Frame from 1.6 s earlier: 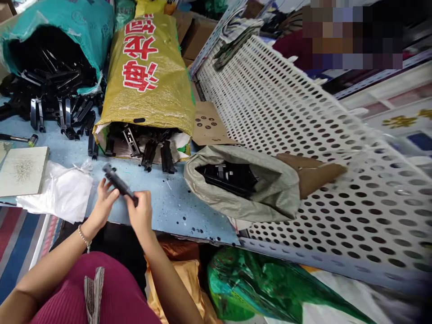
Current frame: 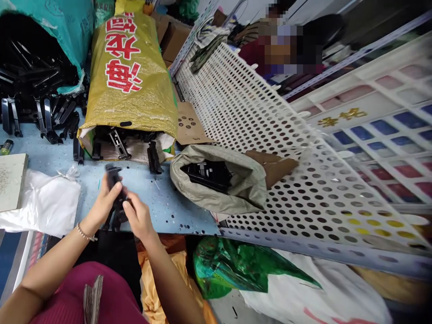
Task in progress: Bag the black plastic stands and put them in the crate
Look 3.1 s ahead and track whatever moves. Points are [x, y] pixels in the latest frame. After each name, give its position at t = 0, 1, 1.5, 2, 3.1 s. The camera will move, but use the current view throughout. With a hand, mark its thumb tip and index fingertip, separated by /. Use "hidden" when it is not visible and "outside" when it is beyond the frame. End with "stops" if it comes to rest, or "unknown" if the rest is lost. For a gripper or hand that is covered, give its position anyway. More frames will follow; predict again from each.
black plastic stand: [115, 186] [101, 197] [120, 201] [130, 204] [110, 192]
left hand: [118, 187]/[116, 180] [109, 178]/[112, 187] [107, 216]/[122, 213] [120, 214]/[120, 202] [116, 193]/[105, 170]
right hand: [133, 196]/[127, 188] [106, 217]/[106, 221] [136, 192]/[130, 203] [110, 190]/[105, 197] [126, 207]/[121, 193]

